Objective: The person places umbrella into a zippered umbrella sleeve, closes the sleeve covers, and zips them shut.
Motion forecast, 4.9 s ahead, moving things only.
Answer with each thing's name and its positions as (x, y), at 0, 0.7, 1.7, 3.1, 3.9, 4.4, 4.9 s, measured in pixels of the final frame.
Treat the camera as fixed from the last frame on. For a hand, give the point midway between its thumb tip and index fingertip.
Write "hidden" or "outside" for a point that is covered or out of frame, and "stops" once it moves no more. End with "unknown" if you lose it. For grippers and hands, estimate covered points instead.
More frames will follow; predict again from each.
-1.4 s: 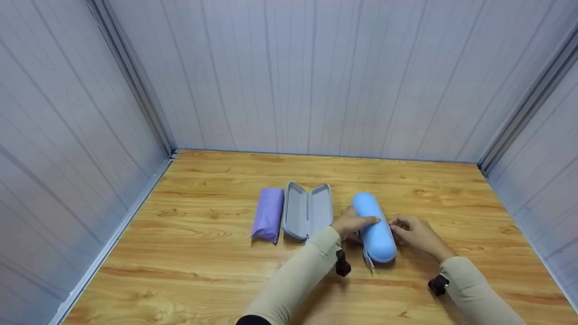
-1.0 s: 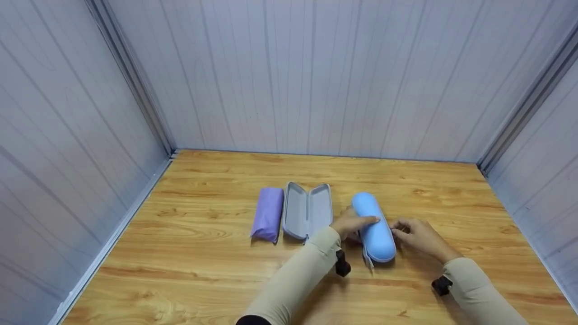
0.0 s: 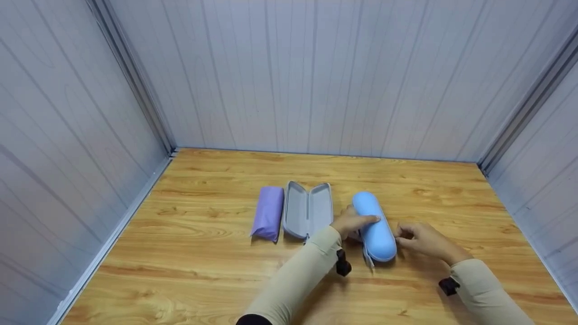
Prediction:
right hand: (394, 238) (393, 238) (398, 246) (398, 257) (390, 264) (386, 265) (389, 260)

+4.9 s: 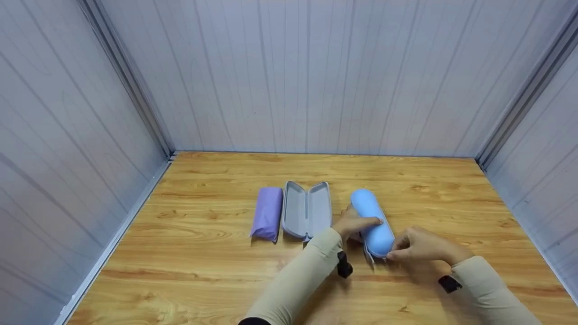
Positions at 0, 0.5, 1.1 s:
right hand: (388, 256) (393, 230) (382, 208)

